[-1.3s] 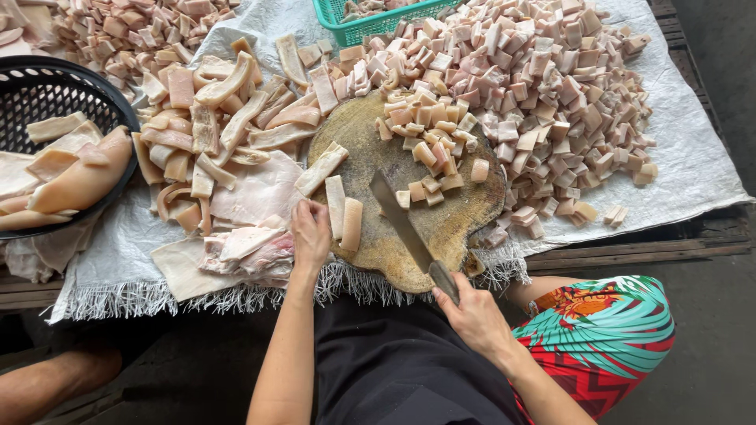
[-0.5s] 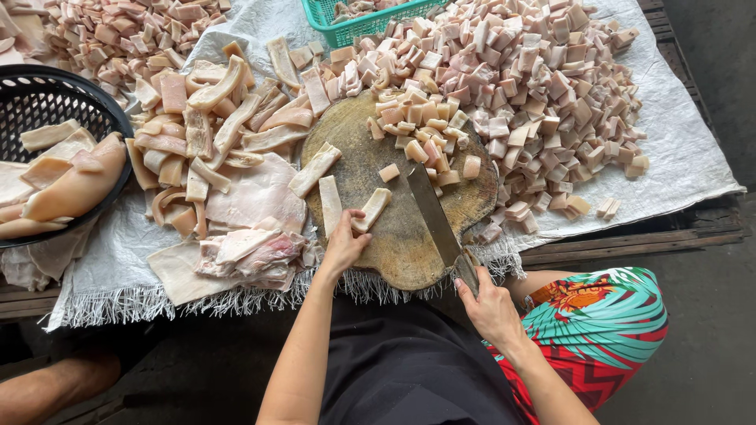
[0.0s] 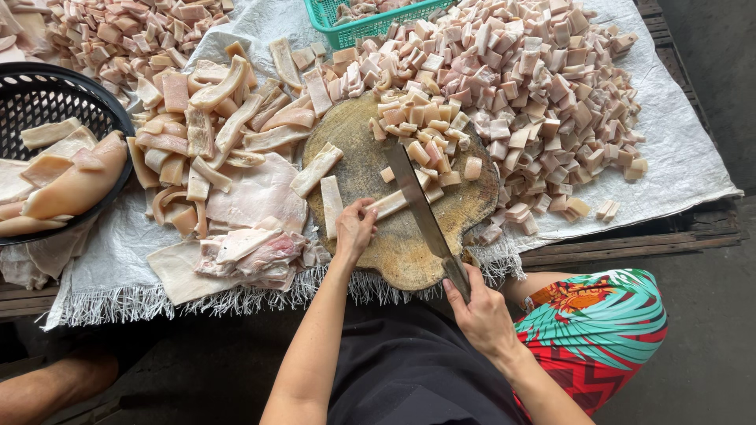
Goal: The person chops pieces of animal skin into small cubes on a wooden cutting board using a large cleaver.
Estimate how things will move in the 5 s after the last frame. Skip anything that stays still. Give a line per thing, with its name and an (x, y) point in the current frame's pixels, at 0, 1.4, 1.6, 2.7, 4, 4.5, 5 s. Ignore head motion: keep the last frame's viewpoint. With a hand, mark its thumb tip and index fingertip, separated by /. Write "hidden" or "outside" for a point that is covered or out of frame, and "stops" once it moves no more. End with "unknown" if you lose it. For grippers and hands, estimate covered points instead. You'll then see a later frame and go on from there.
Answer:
large cleaver: (426, 215) (426, 228) (407, 243) (415, 216) (406, 220) (397, 237) (396, 246)
white skin strip: (331, 204) (331, 204) (331, 204) (379, 222) (380, 219) (369, 222) hidden
left hand: (374, 212)/(372, 203) (338, 210)/(338, 199) (327, 211)/(317, 209) (358, 229)/(350, 228) (364, 224)/(360, 223) (343, 220)/(343, 214) (369, 239)/(365, 233)
right hand: (447, 283)/(456, 266) (448, 292)/(456, 279) (436, 296)/(445, 283) (440, 289)/(450, 270) (429, 290)/(439, 273) (424, 297)/(434, 283) (423, 300)/(432, 290)

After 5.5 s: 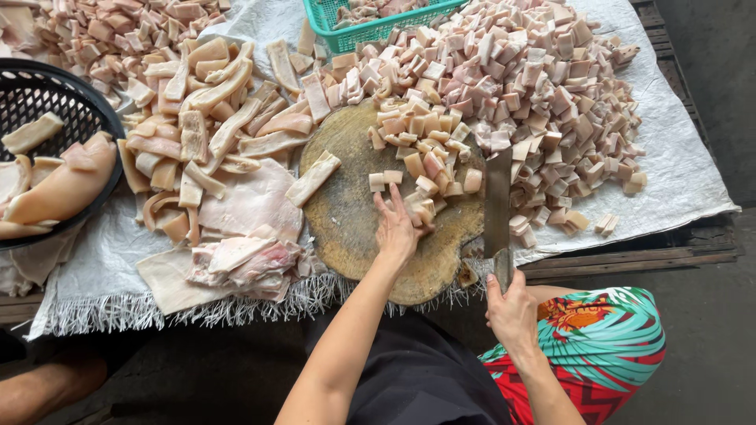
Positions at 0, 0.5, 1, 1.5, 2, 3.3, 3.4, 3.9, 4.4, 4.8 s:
large cleaver: (499, 215) (478, 177) (385, 229) (386, 230) (418, 234) (405, 239) (406, 230) (399, 242) (384, 248) (400, 224)
cream skin strip: (313, 178) (313, 178) (313, 179) (315, 190) (366, 221) (365, 221) (365, 221) (366, 220) (368, 216) (371, 214)
left hand: (428, 231)/(388, 182) (388, 153)/(394, 118) (310, 203)/(285, 190) (308, 203)/(307, 199) (349, 225)/(344, 219) (350, 224)/(346, 218) (351, 223)/(348, 215) (354, 221)/(351, 215) (356, 224)/(349, 212) (374, 231)/(355, 203)
right hand: (488, 275)/(500, 272) (478, 245)/(490, 233) (416, 277)/(423, 263) (413, 286)/(419, 275) (439, 287)/(450, 273) (432, 292)/(442, 282) (429, 290)/(441, 278) (427, 294)/(437, 283) (414, 303)/(427, 292) (422, 292)/(431, 280)

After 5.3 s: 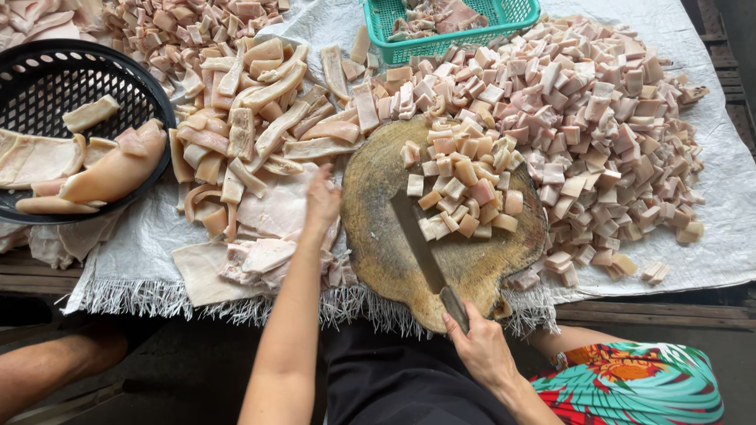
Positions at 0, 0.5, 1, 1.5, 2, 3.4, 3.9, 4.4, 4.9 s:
large cleaver: (424, 256) (444, 240) (449, 236) (458, 249) (470, 261) (466, 267) (453, 276) (452, 273) (455, 255)
long pale skin strip: hidden hidden (300, 177) (348, 238) (352, 224) (399, 246) (399, 250) (407, 245) (410, 246)
flat cream skin strip: (321, 148) (325, 146) (307, 120) (368, 195) (366, 202) stops
left hand: (336, 188)/(328, 161) (324, 159)/(323, 118) (315, 142)/(306, 136) (387, 205)/(362, 172) (339, 236)/(332, 220) (359, 252)/(357, 246) (365, 252)/(363, 245) (376, 251)/(373, 245) (380, 249)/(376, 247)
right hand: (447, 315)/(454, 301) (460, 297)/(473, 287) (462, 291)/(477, 283) (480, 307)/(492, 297) (489, 317)/(507, 306) (488, 328)/(499, 320) (473, 330)/(487, 321) (467, 331)/(482, 318) (474, 332)/(486, 315)

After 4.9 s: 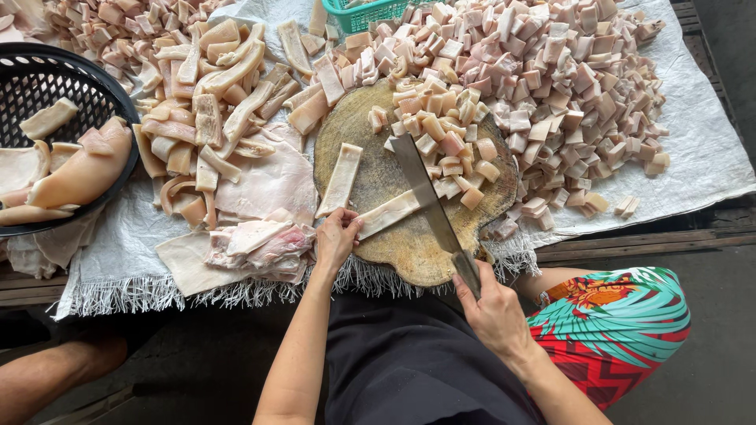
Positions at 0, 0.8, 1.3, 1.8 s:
large cleaver: (430, 210) (451, 226) (433, 237) (422, 236)
left hand: (361, 220)/(357, 218) (382, 210)/(380, 205) stops
right hand: (456, 280)/(467, 264) (472, 283)/(484, 276) (456, 288)/(470, 279) (445, 287)/(459, 274)

